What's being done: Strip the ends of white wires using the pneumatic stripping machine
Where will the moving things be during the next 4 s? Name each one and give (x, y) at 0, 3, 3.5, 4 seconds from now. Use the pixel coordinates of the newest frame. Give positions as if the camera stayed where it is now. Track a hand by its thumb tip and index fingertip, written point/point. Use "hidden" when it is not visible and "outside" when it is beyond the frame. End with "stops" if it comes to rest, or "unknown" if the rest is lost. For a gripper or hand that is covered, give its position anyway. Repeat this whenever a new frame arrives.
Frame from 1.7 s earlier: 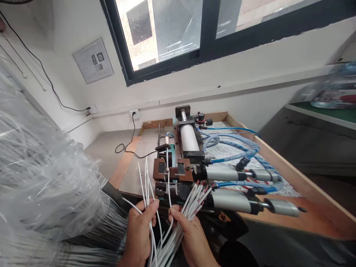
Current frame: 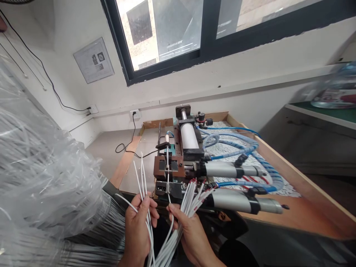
first bundle of white wires: (166, 243) outside (162, 256) (160, 244)
red-handled wire cutters: (250, 179) hidden (257, 223) (255, 182)
left hand: (149, 196)/(151, 195) (182, 244)/(180, 234) (174, 227)/(173, 218) (168, 212)/(165, 206)
right hand: (171, 203)/(170, 213) outside/(199, 262) unknown

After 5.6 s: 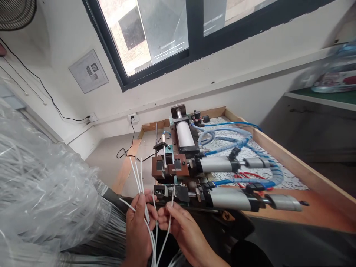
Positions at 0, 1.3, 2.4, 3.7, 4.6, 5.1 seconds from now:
first bundle of white wires: (153, 234) (164, 239) (167, 242) (185, 259) (177, 261) (179, 250)
left hand: (145, 195)/(150, 192) (162, 211)/(164, 209) (168, 220)/(172, 236) (171, 247)/(175, 260) unknown
right hand: (169, 204)/(166, 211) (167, 208)/(163, 216) (166, 203)/(161, 209) (177, 221)/(169, 222) (167, 225)/(160, 227) (171, 210)/(167, 217)

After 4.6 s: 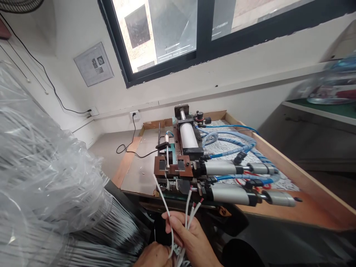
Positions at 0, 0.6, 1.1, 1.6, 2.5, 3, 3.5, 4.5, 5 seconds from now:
first bundle of white wires: (179, 246) (178, 238) (176, 238) (178, 253) (175, 253) hidden hidden outside outside
right hand: (170, 213)/(162, 216) (173, 201)/(168, 208) (171, 198)/(166, 207) (172, 214)/(168, 217) (171, 209)/(168, 216) unknown

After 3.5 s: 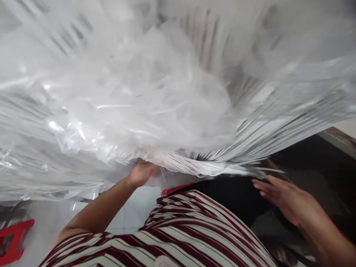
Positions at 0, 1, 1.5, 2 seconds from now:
first bundle of white wires: hidden (185, 151) (211, 144) hidden
second bundle of white wires: hidden (63, 150) (103, 164) (135, 136)
right hand: (270, 172)/(263, 179) (213, 156)/(209, 145) (225, 202)/(200, 170) (198, 181)/(195, 172)

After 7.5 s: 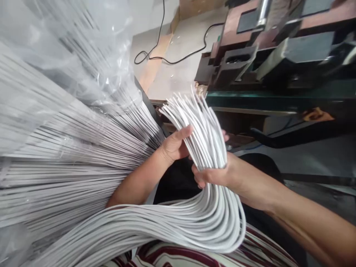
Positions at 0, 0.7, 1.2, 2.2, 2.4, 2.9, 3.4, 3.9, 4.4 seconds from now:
second bundle of white wires: (211, 159) (188, 138) (196, 128) (204, 65) (206, 64) (215, 69) (209, 78) (211, 75) (204, 91)
left hand: (196, 116)/(215, 123) (187, 118)/(196, 122) (205, 129)/(209, 126) (235, 56)/(221, 52) (237, 56)/(222, 52) (235, 72)/(226, 63) (238, 76)/(225, 70) (236, 78)/(227, 68) (224, 98)/(219, 89)
right hand: (200, 176)/(201, 177) (179, 147)/(179, 148) (188, 143)/(182, 130) (275, 50)/(252, 69) (271, 46)/(254, 67) (268, 37)/(244, 65) (275, 48)/(250, 74) (273, 31)/(246, 63) (272, 58)/(247, 88)

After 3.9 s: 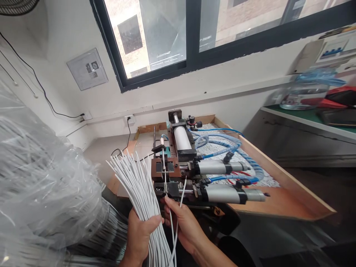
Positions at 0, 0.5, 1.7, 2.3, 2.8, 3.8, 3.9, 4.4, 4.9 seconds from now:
second bundle of white wires: (149, 214) (147, 224) (146, 228) (150, 232) (144, 225) (146, 229) (146, 229) (145, 228) (151, 218)
left hand: (160, 217)/(156, 207) (158, 230)/(155, 221) (157, 238)/(154, 229) (165, 245)/(162, 228) (152, 231)/(152, 224) (155, 238)/(154, 229) (155, 238)/(154, 229) (155, 235)/(155, 230) (164, 224)/(161, 217)
right hand: (166, 197)/(164, 205) (169, 210)/(168, 221) (169, 217)/(169, 228) (163, 226)/(164, 232) (173, 217)/(172, 224) (174, 231)/(176, 244) (175, 232)/(178, 247) (173, 231)/(178, 246) (163, 213)/(160, 220)

